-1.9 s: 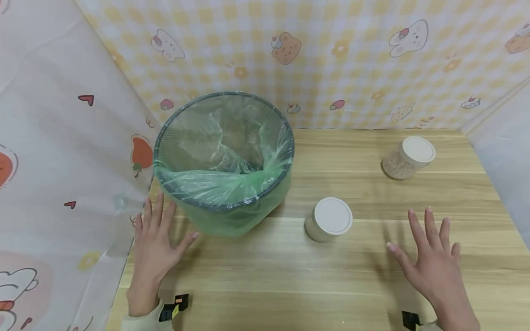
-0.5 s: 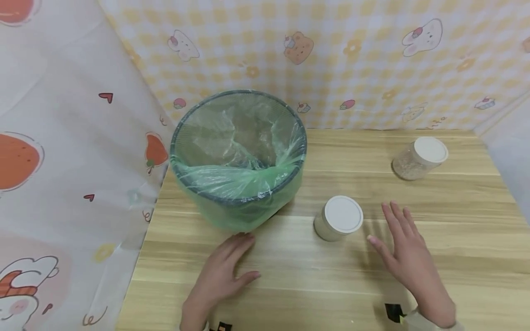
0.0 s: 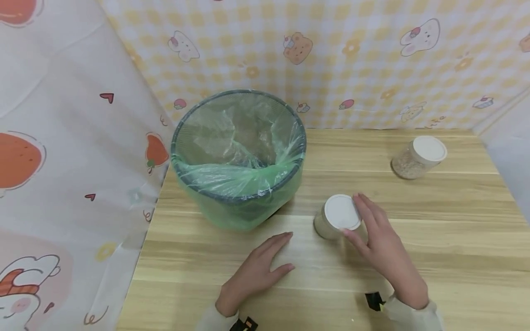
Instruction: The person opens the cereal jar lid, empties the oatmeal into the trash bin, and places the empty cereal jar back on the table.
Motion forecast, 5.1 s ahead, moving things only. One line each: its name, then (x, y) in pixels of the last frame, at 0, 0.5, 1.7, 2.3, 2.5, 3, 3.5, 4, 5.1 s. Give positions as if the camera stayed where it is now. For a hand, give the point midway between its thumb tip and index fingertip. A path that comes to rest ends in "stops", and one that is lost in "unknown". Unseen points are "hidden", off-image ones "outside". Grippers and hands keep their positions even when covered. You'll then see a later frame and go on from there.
clear oatmeal jar: (335, 219) (331, 218) (309, 235) (306, 240) (303, 243) (301, 245) (299, 245) (299, 249) (304, 245)
white jar lid: (342, 212) (339, 213) (315, 229) (313, 235) (312, 239) (309, 242) (308, 241) (309, 247) (315, 243)
left hand: (289, 251) (295, 238) (306, 237) (305, 242) (301, 245) (301, 247) (301, 247) (303, 248) (307, 245)
right hand: (347, 216) (326, 211) (303, 223) (302, 228) (298, 231) (297, 239) (296, 238) (296, 243) (304, 241)

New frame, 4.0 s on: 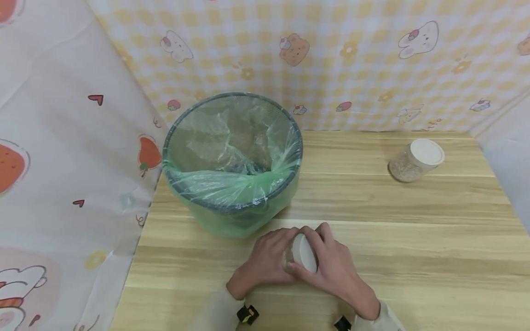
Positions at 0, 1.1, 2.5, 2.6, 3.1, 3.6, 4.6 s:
white jar lid: (306, 253) (311, 248) (315, 248) (316, 248) stops
right hand: (292, 249) (301, 247) (308, 245) (309, 242) stops

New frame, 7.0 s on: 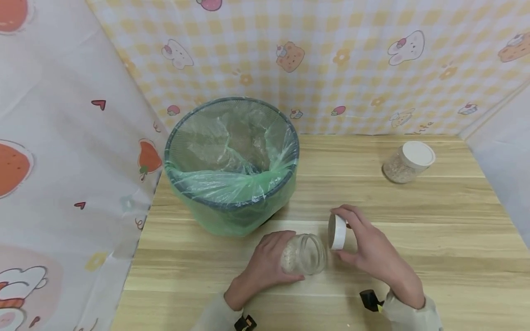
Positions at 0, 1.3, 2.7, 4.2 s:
white jar lid: (337, 232) (333, 213) (328, 213) (328, 213)
left hand: (297, 257) (301, 255) (287, 249) (285, 248)
right hand: (332, 233) (334, 213) (335, 228) (308, 251)

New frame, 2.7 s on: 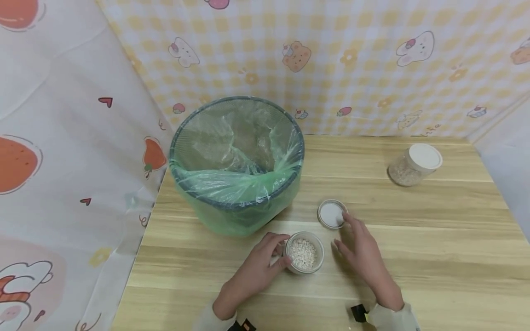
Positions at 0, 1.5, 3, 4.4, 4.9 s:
clear oatmeal jar: (303, 253) (301, 254) (305, 258) (343, 225) (359, 193)
left hand: (290, 250) (287, 249) (290, 254) (156, 208) (162, 144)
right hand: (338, 229) (311, 253) (306, 257) (341, 225) (355, 190)

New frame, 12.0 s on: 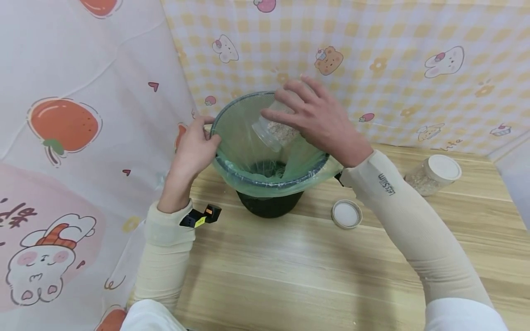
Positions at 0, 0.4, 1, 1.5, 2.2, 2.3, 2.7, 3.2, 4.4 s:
right hand: (278, 108) (279, 109) (280, 110) (283, 112) (282, 117) (282, 117) (281, 120) (280, 118) (278, 124)

